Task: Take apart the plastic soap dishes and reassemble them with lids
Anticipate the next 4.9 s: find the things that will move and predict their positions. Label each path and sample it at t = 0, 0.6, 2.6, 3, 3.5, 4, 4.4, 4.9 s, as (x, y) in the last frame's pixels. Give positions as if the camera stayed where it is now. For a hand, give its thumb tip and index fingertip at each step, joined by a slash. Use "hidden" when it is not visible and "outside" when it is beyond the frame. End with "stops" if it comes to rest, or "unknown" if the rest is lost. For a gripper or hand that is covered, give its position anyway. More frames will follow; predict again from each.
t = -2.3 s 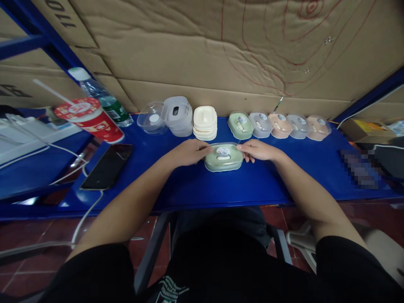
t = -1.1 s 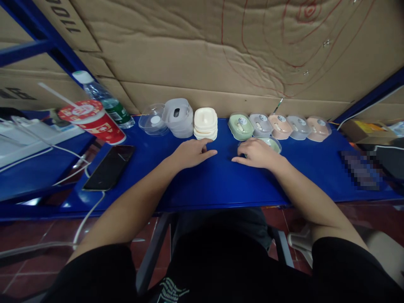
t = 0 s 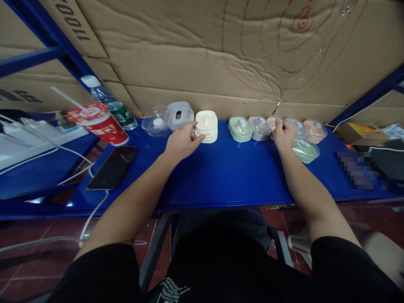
cream soap dish base: (206, 121) (205, 123) (222, 159) (222, 159) hidden hidden hidden hidden
lavender slotted soap dish tray: (181, 114) (181, 114) hidden (223, 143) (222, 157) stops
clear plastic lid with sticker: (156, 120) (156, 120) (156, 120) (156, 120) (156, 120) (157, 119) (162, 121) (159, 89)
left hand: (202, 136)/(197, 125) (204, 138)/(205, 129) unknown
right hand: (278, 117)/(278, 130) (270, 120)/(272, 133) (233, 150)/(231, 140) (237, 140)/(245, 146) (230, 152)/(243, 156) (232, 153)/(242, 156) (232, 152)/(242, 156) (232, 148)/(238, 150)

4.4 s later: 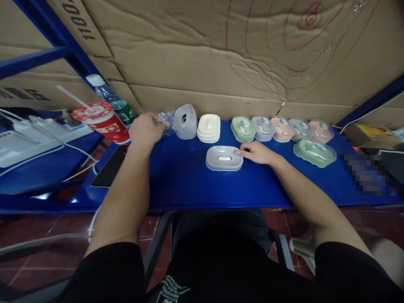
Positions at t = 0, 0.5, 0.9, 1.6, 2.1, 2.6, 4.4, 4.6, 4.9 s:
lavender slotted soap dish tray: (224, 158) (224, 157) (224, 157) (224, 160) (224, 159) (229, 161) hidden (300, 154) (306, 154)
clear plastic lid with sticker: (164, 120) (162, 89) (225, 136) (224, 156) (224, 155) (229, 158) hidden (299, 152) (306, 151)
left hand: (165, 127)/(159, 126) (157, 107)/(152, 105) (211, 135)/(204, 143) (216, 147)/(213, 152) (214, 147)/(210, 154) (223, 155)/(210, 166) (208, 144)/(205, 134) (205, 142)/(203, 138) (206, 142)/(205, 138)
right hand: (234, 153)/(245, 157) (235, 149)/(240, 151) (246, 139)/(242, 140) (235, 153)/(245, 161) (234, 151)/(244, 160) (232, 149)/(234, 137) unknown

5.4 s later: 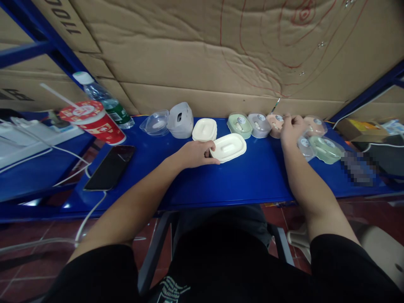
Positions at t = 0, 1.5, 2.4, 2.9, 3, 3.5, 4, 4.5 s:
lavender slotted soap dish tray: (181, 120) (207, 112) (225, 153) stops
clear plastic lid with sticker: (155, 124) (155, 124) (155, 124) (155, 124) (155, 124) (161, 119) (160, 122) (213, 124)
left hand: (218, 162)/(213, 154) (195, 128)/(188, 120) (213, 148)/(214, 144) (212, 144)/(212, 148) (212, 146)/(212, 151) (170, 119)/(166, 117) (160, 119)/(153, 119) (201, 123)/(199, 120)
right hand: (290, 109)/(286, 123) (238, 142)/(238, 122) (233, 146)/(246, 156) (232, 144)/(246, 158) (231, 145)/(246, 158) (233, 146)/(246, 157) (232, 147)/(245, 157) (233, 153)/(239, 116)

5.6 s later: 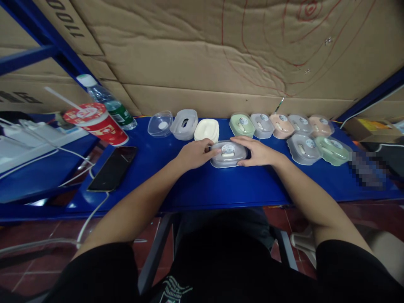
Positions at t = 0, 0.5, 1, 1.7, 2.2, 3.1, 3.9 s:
lavender slotted soap dish tray: (228, 156) (229, 156) (239, 156) (271, 157) (280, 152) (288, 153) (288, 153)
clear plastic lid with sticker: (228, 151) (229, 151) (240, 152) (272, 152) (280, 148) (289, 150) (289, 150)
cream soap dish base: (206, 130) (206, 130) (206, 130) (206, 130) (206, 130) (206, 134) (224, 153)
left hand: (219, 150)/(213, 149) (218, 148)/(213, 154) (225, 162)/(225, 152) (222, 161)/(222, 153) (219, 157)/(219, 149) (205, 147)/(204, 142) (215, 158)/(213, 157)
right hand: (238, 166)/(228, 139) (238, 169)/(229, 139) (239, 163)/(232, 136) (231, 164)/(245, 164) (236, 164)/(254, 163) (241, 163)/(256, 163) (236, 157)/(236, 154)

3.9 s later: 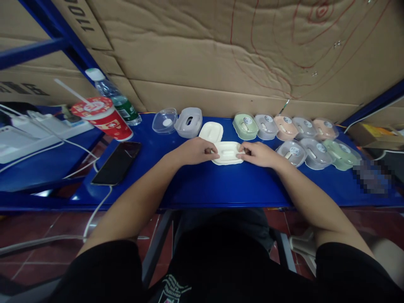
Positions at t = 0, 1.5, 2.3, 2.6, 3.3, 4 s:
cream soap dish base: (227, 152) (227, 163) hidden hidden hidden hidden
lavender slotted soap dish tray: (189, 122) (229, 138) (226, 160) stops
clear plastic lid with sticker: (165, 121) (165, 121) (165, 121) (166, 119) (213, 115) (228, 156)
left hand: (218, 157)/(215, 156) (211, 133)/(208, 134) (201, 130)/(198, 129) (176, 129)/(168, 129) (201, 118)/(196, 113) (220, 147)/(214, 152)
right hand: (238, 157)/(239, 154) (243, 141)/(245, 135) (235, 155)/(251, 161) (235, 155)/(250, 160) (238, 150)/(247, 120) (240, 174)/(233, 145)

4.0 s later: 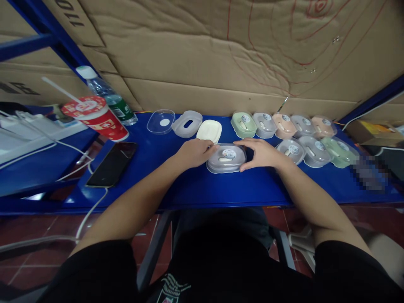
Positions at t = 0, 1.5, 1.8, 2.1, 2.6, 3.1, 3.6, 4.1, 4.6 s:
lavender slotted soap dish tray: (226, 159) (233, 154) (250, 152) (254, 154) (263, 146) (269, 147) stops
clear plastic lid with sticker: (227, 155) (234, 151) (251, 149) (255, 148) (263, 141) (269, 143) stops
cream soap dish base: (209, 131) (209, 131) (209, 131) (209, 131) (210, 132) (209, 133) (218, 151) (216, 154) (216, 156)
lavender slotted soap dish tray: (187, 124) (187, 124) (187, 124) (187, 124) (187, 124) (187, 124) (187, 124) (190, 125) (218, 133)
left hand: (218, 146)/(212, 152) (223, 152)/(215, 157) (224, 160)/(222, 155) (221, 154)/(219, 148) (215, 147)/(212, 139) (208, 146)/(204, 137) (218, 150)/(209, 156) (189, 139)/(187, 134) (209, 132)/(202, 128)
right hand: (239, 173)/(231, 144) (248, 156)/(231, 140) (257, 141)/(245, 140) (238, 159)/(230, 159) (238, 159)/(243, 160) (242, 155)/(240, 150) (230, 164)/(221, 154) (227, 169)/(217, 158) (232, 151)/(235, 120)

